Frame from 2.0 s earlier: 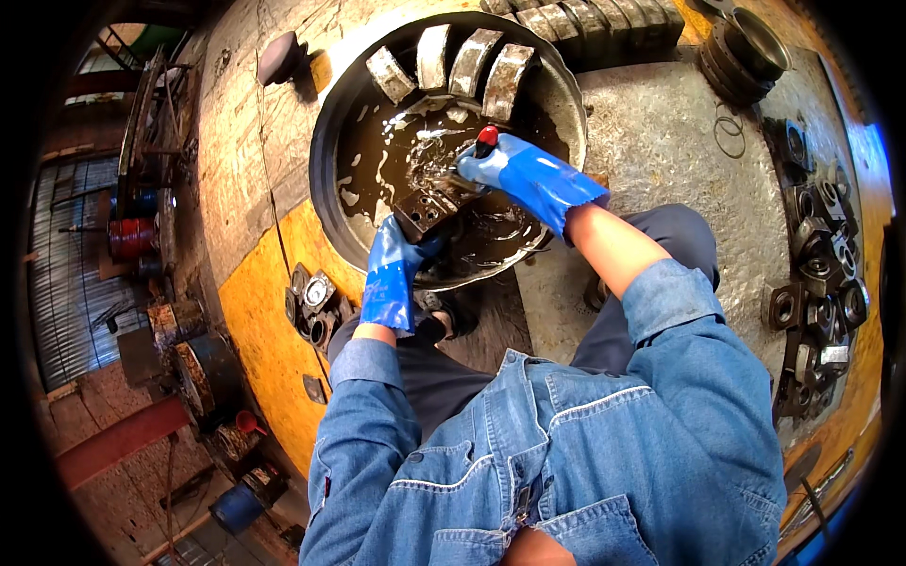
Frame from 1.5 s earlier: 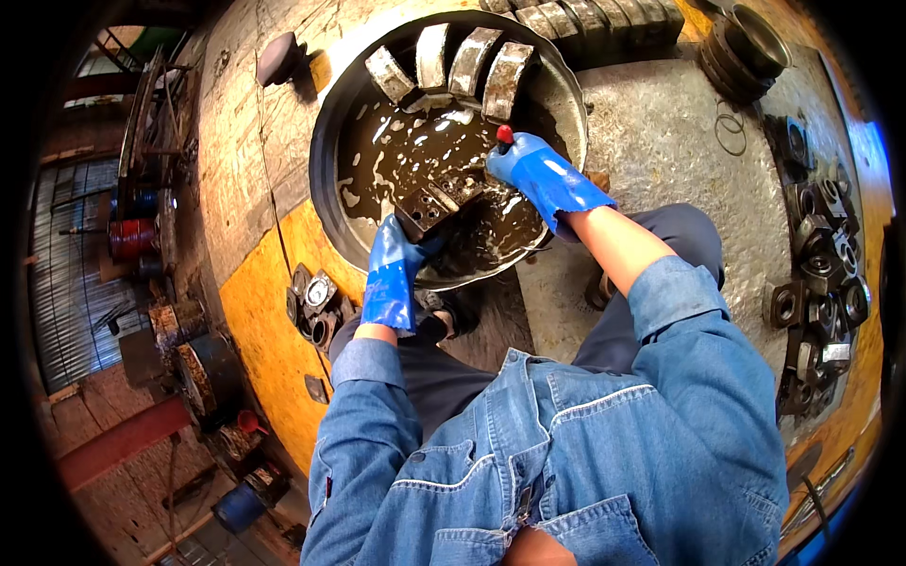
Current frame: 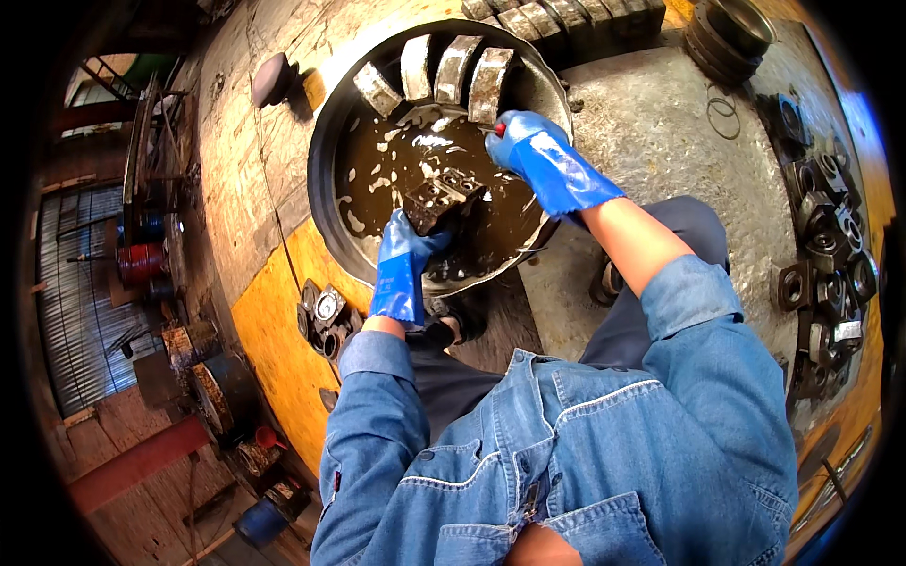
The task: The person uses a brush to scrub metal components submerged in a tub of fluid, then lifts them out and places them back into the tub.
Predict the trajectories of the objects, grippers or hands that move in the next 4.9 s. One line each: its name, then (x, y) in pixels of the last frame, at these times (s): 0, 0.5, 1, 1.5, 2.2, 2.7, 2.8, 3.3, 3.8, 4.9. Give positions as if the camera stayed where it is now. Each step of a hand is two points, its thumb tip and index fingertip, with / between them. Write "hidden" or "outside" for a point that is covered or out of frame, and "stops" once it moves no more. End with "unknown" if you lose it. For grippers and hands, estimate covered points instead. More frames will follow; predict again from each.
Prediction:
red-handled brush: (500, 133) (538, 90) (538, 90) (538, 90) hidden hidden hidden hidden hidden hidden
curved metal bearing cap: (442, 200) (435, 192) (441, 202) (464, 234) (448, 239) (465, 257) (465, 261) (468, 258) (481, 241) (482, 239)
left hand: (449, 228)/(423, 209) (462, 200)/(453, 208) (438, 210)/(448, 219) (437, 217)/(430, 194) (413, 208)/(422, 177) (442, 227)/(427, 192) (440, 227)/(431, 191) (425, 247)/(420, 208) (426, 232)/(442, 207) (427, 215)/(444, 185)
right hand: (487, 139)/(500, 131) (474, 195)/(479, 198) (483, 245)/(451, 252) (444, 216)/(445, 212) (395, 244)/(449, 236) (421, 256)/(464, 248) (414, 264)/(455, 253) (432, 245)/(473, 221) (455, 220)/(493, 193) (437, 235)/(483, 198)

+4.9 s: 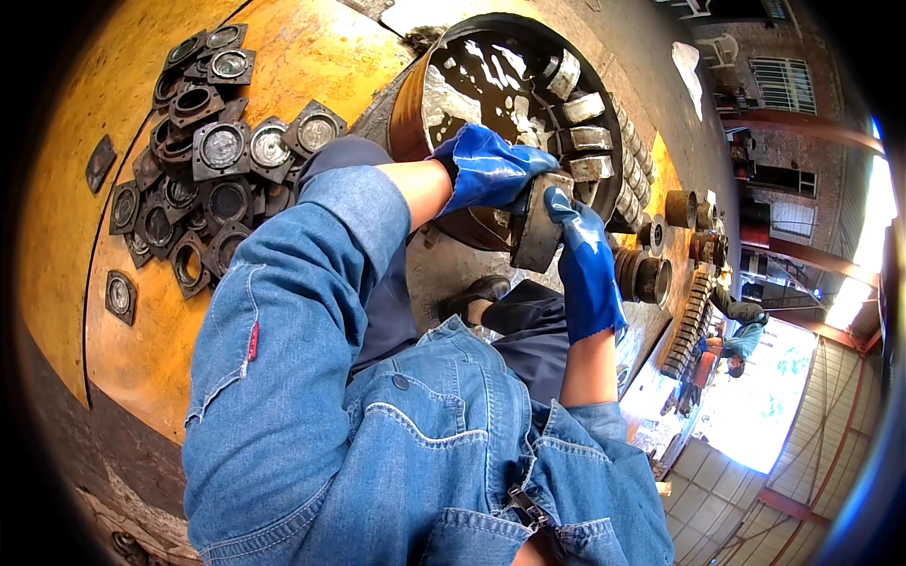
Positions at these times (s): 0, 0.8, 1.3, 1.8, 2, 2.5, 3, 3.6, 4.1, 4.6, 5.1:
left hand: (546, 174)/(558, 175) (547, 173)/(562, 173) (549, 185)/(565, 179) (540, 186)/(559, 177) (537, 191)/(558, 176) (541, 178)/(550, 177) (549, 179)/(561, 176) (543, 194)/(562, 175) (535, 190)/(560, 174) (538, 186)/(553, 172) (540, 198)/(553, 185)

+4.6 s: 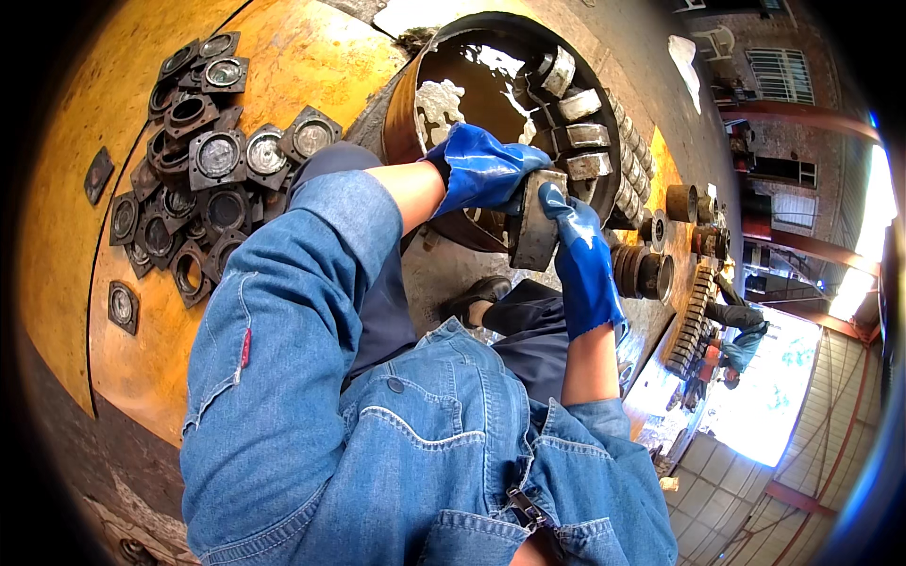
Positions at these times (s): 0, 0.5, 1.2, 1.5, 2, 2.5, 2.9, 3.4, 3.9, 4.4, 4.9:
curved metal bearing cap: (537, 221) (537, 221) (536, 221) (539, 221) (538, 221) (536, 219) (538, 220) (537, 221) (537, 219) (535, 223) (525, 170)
left hand: (534, 186)/(549, 171) (536, 198)/(549, 184) (540, 190)/(555, 180) (540, 192)/(558, 177) (526, 192)/(551, 175) (547, 174)/(546, 183) (546, 180)/(541, 182) (545, 176)/(551, 181) (552, 180)/(559, 188) (538, 194)/(549, 188) (506, 132)/(517, 143)
right hand: (552, 194)/(549, 212) (554, 195)/(551, 211) (553, 191)/(550, 209) (552, 193)/(552, 211) (553, 192)/(551, 212) (551, 190)/(549, 207) (554, 190)/(550, 209) (553, 192)/(551, 206) (555, 193)/(553, 205) (554, 196)/(550, 211) (536, 195)/(549, 179)

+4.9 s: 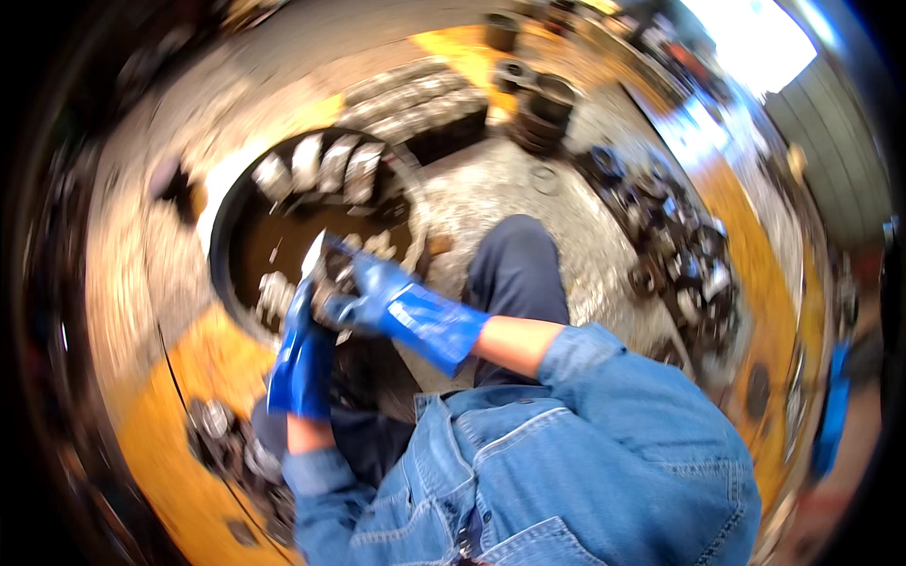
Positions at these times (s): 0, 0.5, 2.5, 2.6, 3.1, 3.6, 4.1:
curved metal bearing cap: (272, 177) (272, 177) (272, 177) (272, 177) (280, 199) (278, 221) (300, 253)
left hand: (305, 272)/(324, 257) (275, 290)/(293, 291) (293, 235)/(298, 240) (291, 226)/(294, 230) (264, 186)/(271, 192) (254, 213)/(268, 218) (273, 240)/(293, 245)
right hand: (325, 309)/(332, 272) (338, 285)/(348, 296) (378, 268)/(381, 264) (380, 271)/(382, 268) (377, 290)/(373, 280) (391, 281)/(388, 283) (412, 252)/(405, 240)

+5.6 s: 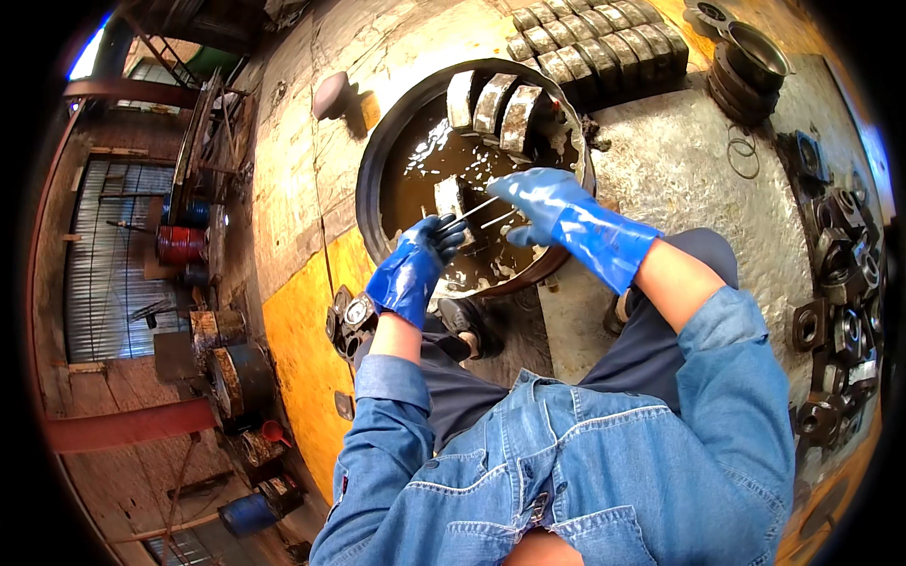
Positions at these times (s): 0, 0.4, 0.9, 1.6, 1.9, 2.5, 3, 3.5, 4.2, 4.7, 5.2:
curved metal bearing cap: (452, 207) (449, 214) (455, 215) (441, 234) (454, 218) (458, 217) (448, 224) (447, 221) (444, 221) (438, 230) (437, 231)
thin metal rods: (478, 211) (487, 172) (492, 206) (487, 224) (497, 212) (507, 219) (499, 225) (504, 238) (495, 240) hidden hidden
left hand: (435, 215)/(450, 214) (460, 200)/(428, 203) (476, 227)/(451, 225) (451, 236)/(431, 239) (460, 234)/(446, 235) (461, 238)/(441, 238) (455, 237)/(435, 233) (454, 235)/(440, 233) (453, 235)/(439, 234) (430, 220)/(438, 232) (423, 223)/(439, 238)
right hand: (513, 230)/(498, 190) (524, 192)/(528, 193) (529, 225)/(527, 220) (523, 234)/(524, 227) (524, 231)/(524, 220) (528, 238)/(530, 229) (519, 231)/(528, 230) (529, 251)/(535, 250) (522, 252)/(527, 246) (579, 250)/(576, 235) (552, 141)/(562, 147)

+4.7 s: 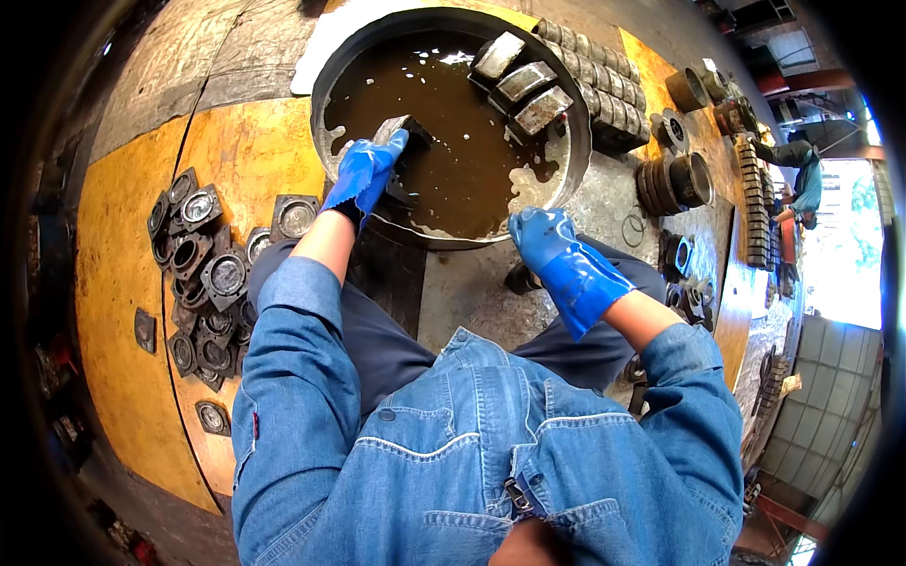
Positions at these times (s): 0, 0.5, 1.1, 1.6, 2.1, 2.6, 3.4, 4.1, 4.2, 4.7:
red-handled brush: hidden hidden (560, 150) (492, 160) (454, 133) (444, 126) (436, 143) (480, 175) (474, 171) (425, 152)
left hand: (406, 136)/(387, 152) (395, 134)/(388, 159) (386, 139)/(383, 150) (372, 150)/(369, 133) (375, 160)/(370, 132) (373, 157)/(371, 130) (373, 148)/(371, 133) (371, 150)/(372, 132) (374, 150)/(377, 131) (377, 149)/(379, 131)
right hand: (524, 240)/(524, 226) (543, 142)/(540, 149) (545, 145)/(536, 149) (502, 142)/(488, 141) (454, 122)/(447, 128) (453, 112)/(443, 119) (462, 125)/(444, 127) (477, 161)/(472, 179) (488, 154)/(477, 168) (440, 135)/(428, 135)

